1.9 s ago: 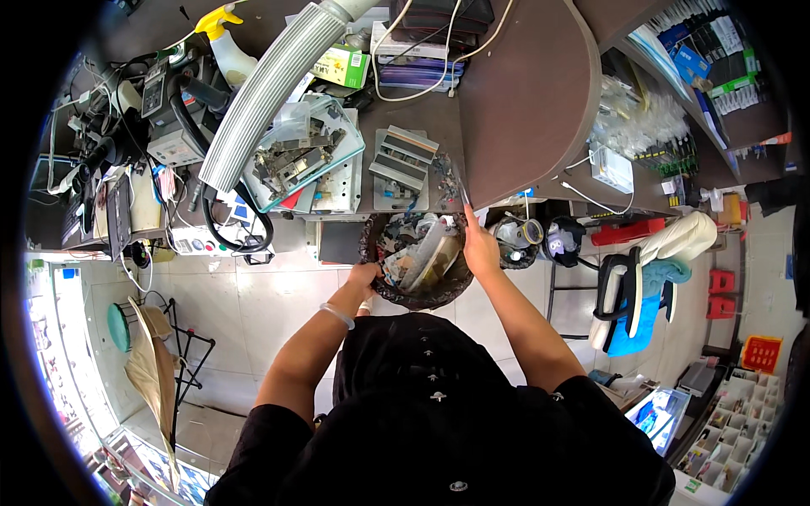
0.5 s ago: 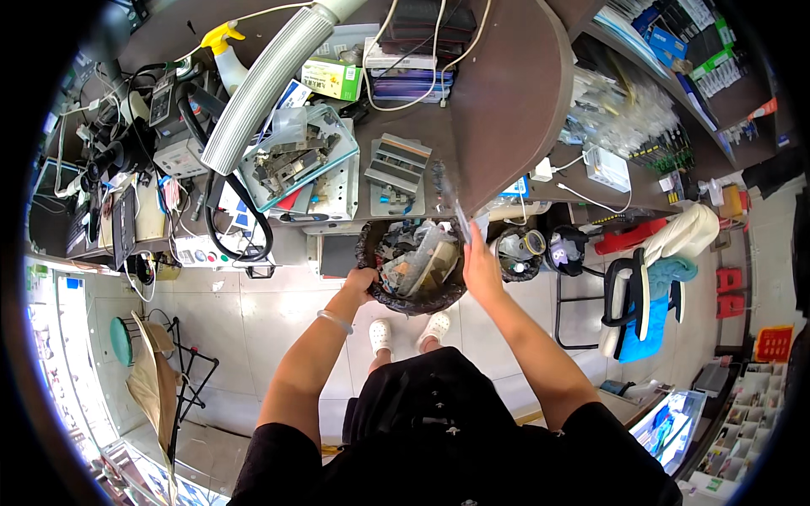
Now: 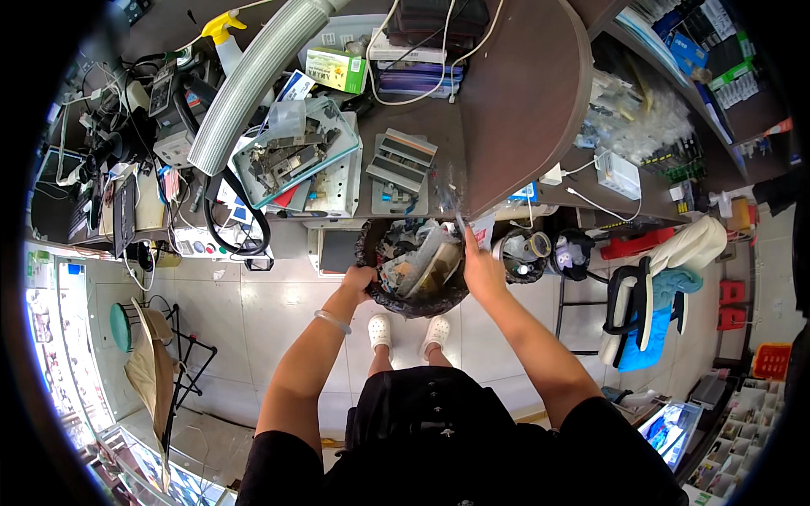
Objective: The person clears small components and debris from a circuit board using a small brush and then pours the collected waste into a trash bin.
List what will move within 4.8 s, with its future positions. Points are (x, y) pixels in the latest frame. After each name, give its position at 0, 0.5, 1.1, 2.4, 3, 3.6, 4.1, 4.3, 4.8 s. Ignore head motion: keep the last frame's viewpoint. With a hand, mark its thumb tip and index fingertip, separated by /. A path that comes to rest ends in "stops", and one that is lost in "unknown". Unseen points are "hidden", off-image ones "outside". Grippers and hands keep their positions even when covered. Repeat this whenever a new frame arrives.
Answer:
small gray brush: (458, 215) (450, 181) (460, 245) (459, 215) (468, 208) (451, 247) (463, 234) (468, 197) (461, 255)
right hand: (473, 260)/(470, 231) (451, 207)/(456, 186) (471, 285)/(472, 257) (472, 265)/(472, 234) (472, 258)/(475, 227) (470, 284)/(475, 253) (475, 275)/(478, 247) (472, 243)/(478, 215) (482, 282)/(482, 257)

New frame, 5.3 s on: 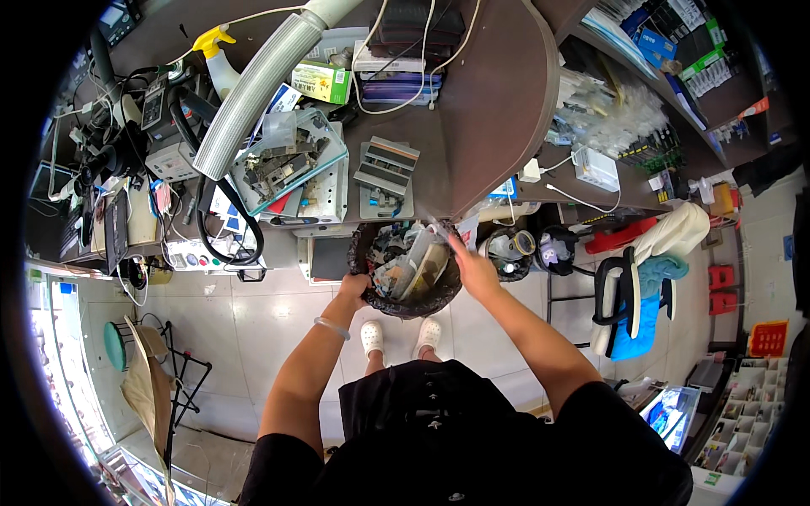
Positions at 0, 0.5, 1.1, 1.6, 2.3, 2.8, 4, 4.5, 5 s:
small gray brush: (438, 228) (442, 223) (444, 243) (447, 239) (453, 233) (443, 248) (444, 196) (434, 158) (420, 133)
right hand: (458, 257)/(453, 233) (460, 261)/(459, 236) (450, 278)/(452, 252) (453, 272)/(457, 246) (457, 268)/(462, 235) (450, 293)/(457, 264) (450, 237)/(453, 210) (441, 186)/(443, 169) (429, 144)/(424, 129)

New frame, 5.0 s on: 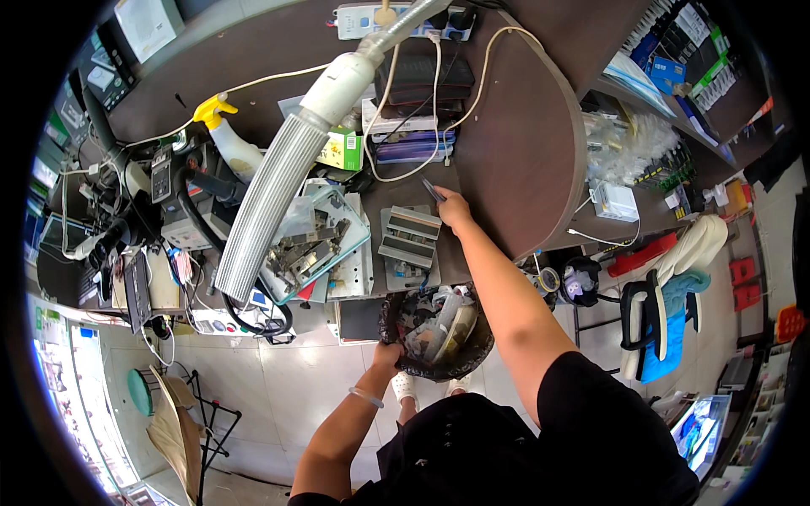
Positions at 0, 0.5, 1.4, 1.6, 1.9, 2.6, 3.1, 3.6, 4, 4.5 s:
small gray brush: (432, 191) (456, 235) (452, 177) (455, 203) (470, 254) (466, 275) (445, 183) (395, 198) (450, 224) (453, 184)
right hand: (441, 202)/(435, 186) (448, 254)/(454, 241) (450, 207)/(457, 189) (450, 229)/(457, 212) (468, 288)/(474, 268) (466, 294)/(468, 273) (448, 203)/(447, 187) (428, 206)/(412, 194) (458, 246)/(454, 232) (457, 221)/(461, 203)

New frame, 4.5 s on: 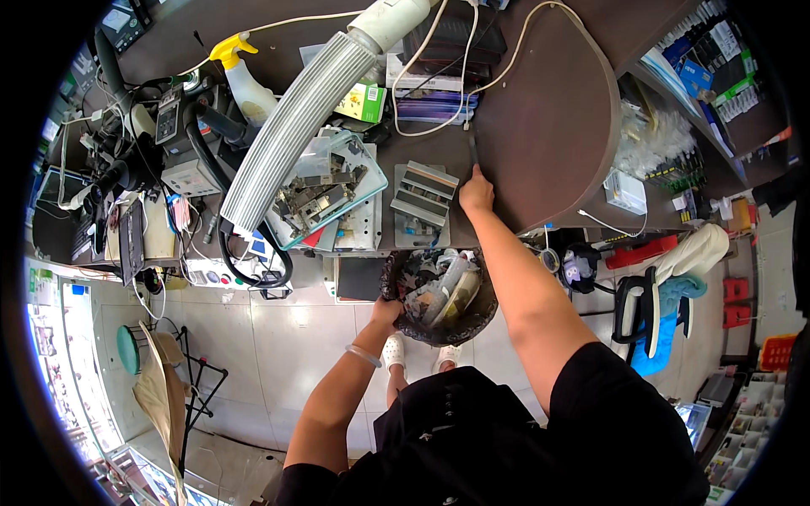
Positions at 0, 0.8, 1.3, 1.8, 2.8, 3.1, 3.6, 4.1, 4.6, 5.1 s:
small gray brush: (473, 149) (476, 292) (464, 230) (478, 223) (472, 218) (488, 289) (491, 255) (475, 271) (469, 154) (473, 146)
right hand: (473, 186)/(479, 169) (491, 305)/(492, 284) (475, 256)/(473, 236) (485, 262)/(486, 242) (474, 241)/(476, 224) (501, 309)/(498, 290) (495, 299)/(497, 276) (484, 306)/(487, 285) (467, 186)/(472, 168) (471, 170)/(472, 168)

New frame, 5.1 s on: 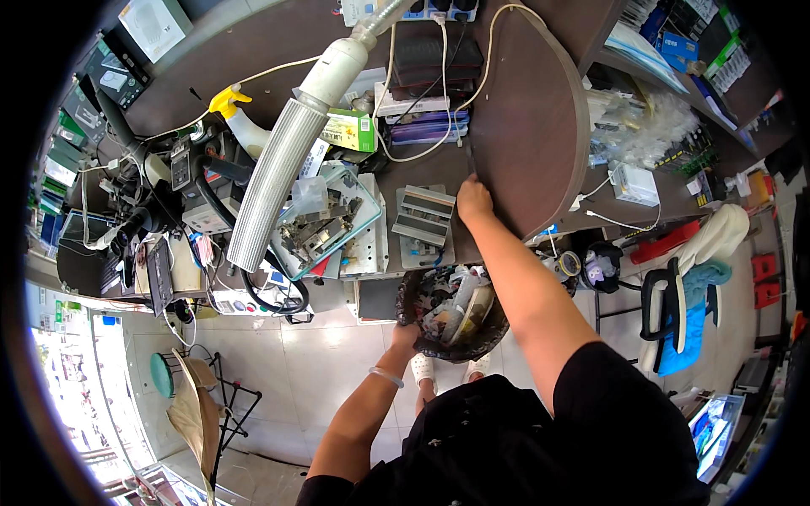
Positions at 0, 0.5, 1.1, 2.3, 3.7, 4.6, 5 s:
trash bin with black liner: (453, 312) (451, 310) (451, 307) (451, 306) (442, 364) (433, 348) (424, 343)
small gray brush: (471, 161) (493, 275) (491, 300) (475, 264) (451, 292) (441, 283) (417, 309)
left hand: (423, 330)/(421, 317) (420, 328)/(420, 312) (417, 330)/(415, 314) (424, 331)/(422, 321) (424, 391)/(423, 388) (413, 372)/(412, 367) (409, 372)/(407, 367)
right hand: (472, 185)/(473, 182) (502, 304)/(501, 280) (508, 308)/(500, 291) (493, 295)/(490, 274) (480, 308)/(475, 295) (465, 294)/(458, 282) (443, 317)/(434, 307)

